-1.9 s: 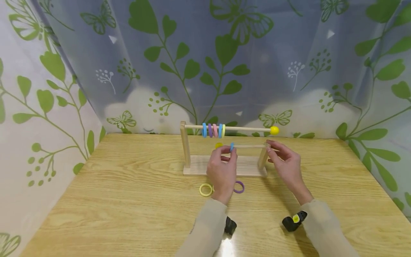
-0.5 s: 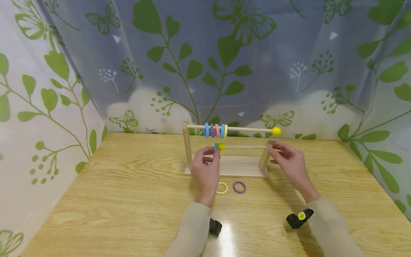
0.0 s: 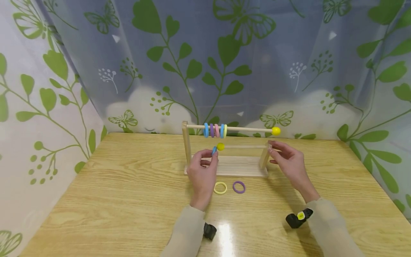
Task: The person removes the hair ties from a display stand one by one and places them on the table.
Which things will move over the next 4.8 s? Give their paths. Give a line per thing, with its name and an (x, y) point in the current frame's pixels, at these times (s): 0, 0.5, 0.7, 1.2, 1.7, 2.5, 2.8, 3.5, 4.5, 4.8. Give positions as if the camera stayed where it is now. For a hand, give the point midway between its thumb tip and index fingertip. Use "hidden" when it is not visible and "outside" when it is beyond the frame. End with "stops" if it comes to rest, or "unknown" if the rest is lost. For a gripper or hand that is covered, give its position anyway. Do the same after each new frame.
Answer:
blue hair tie: (215, 150) (222, 164) (228, 167) (249, 175) (250, 184) (249, 187) stops
left hand: (215, 151) (219, 160) (225, 164) (245, 171) (247, 177) (245, 180) (246, 181) (241, 173) (206, 147) (195, 135)

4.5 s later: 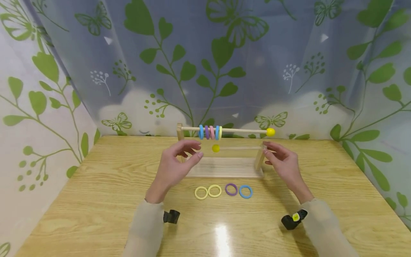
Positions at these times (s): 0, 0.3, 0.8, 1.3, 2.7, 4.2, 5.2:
yellow hair tie: (221, 133) (221, 133) (221, 133) (221, 133) (220, 132) (232, 133) (248, 131)
left hand: (201, 149) (190, 137) (182, 126) stops
right hand: (261, 146) (260, 145) (260, 145) (254, 143) (220, 137) (232, 137) (250, 134)

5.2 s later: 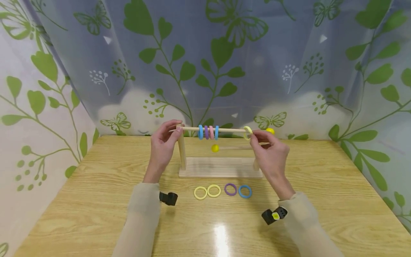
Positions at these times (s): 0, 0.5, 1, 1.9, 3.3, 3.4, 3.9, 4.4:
yellow hair tie: (248, 131) (257, 130) (264, 131) (270, 133) (272, 158) (271, 161) (265, 175) (259, 188)
right hand: (249, 134) (259, 133) (266, 133) (273, 133) (275, 157) (275, 159) (267, 171) (261, 181)

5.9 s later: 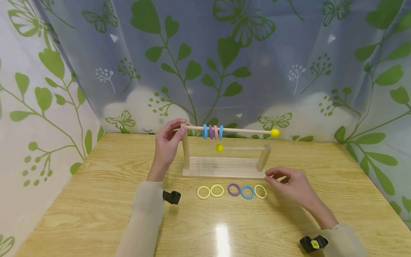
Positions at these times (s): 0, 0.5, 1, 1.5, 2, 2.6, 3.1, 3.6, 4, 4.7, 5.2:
blue hair tie: (221, 132) (221, 132) (221, 132) (221, 132) (221, 132) (221, 132) (221, 132) (225, 132) (229, 134) (235, 133) (244, 133)
right hand: (262, 175) (256, 165) (246, 157) (237, 150) (230, 146) (221, 142) (219, 139) (224, 139) (230, 138) (239, 135) (247, 134)

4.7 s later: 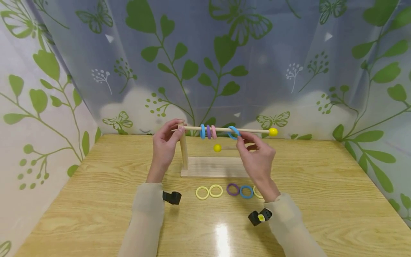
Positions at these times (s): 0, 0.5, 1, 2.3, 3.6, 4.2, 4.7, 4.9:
blue hair tie: (233, 133) (242, 132) (254, 131) (270, 133) (284, 135) (284, 150) (281, 164) (279, 170)
right hand: (237, 135) (245, 134) (255, 133) (272, 134) (287, 135) (287, 150) (284, 162) (281, 167)

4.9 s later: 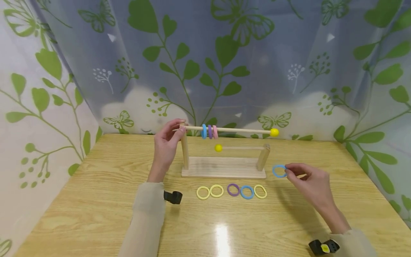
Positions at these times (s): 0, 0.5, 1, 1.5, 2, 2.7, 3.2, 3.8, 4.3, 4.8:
blue hair tie: (280, 171) (278, 184) (275, 190) stops
right hand: (282, 167) (279, 178) (275, 184) (274, 184) (274, 177) (261, 166) (249, 161) (234, 151) (224, 145) (218, 140)

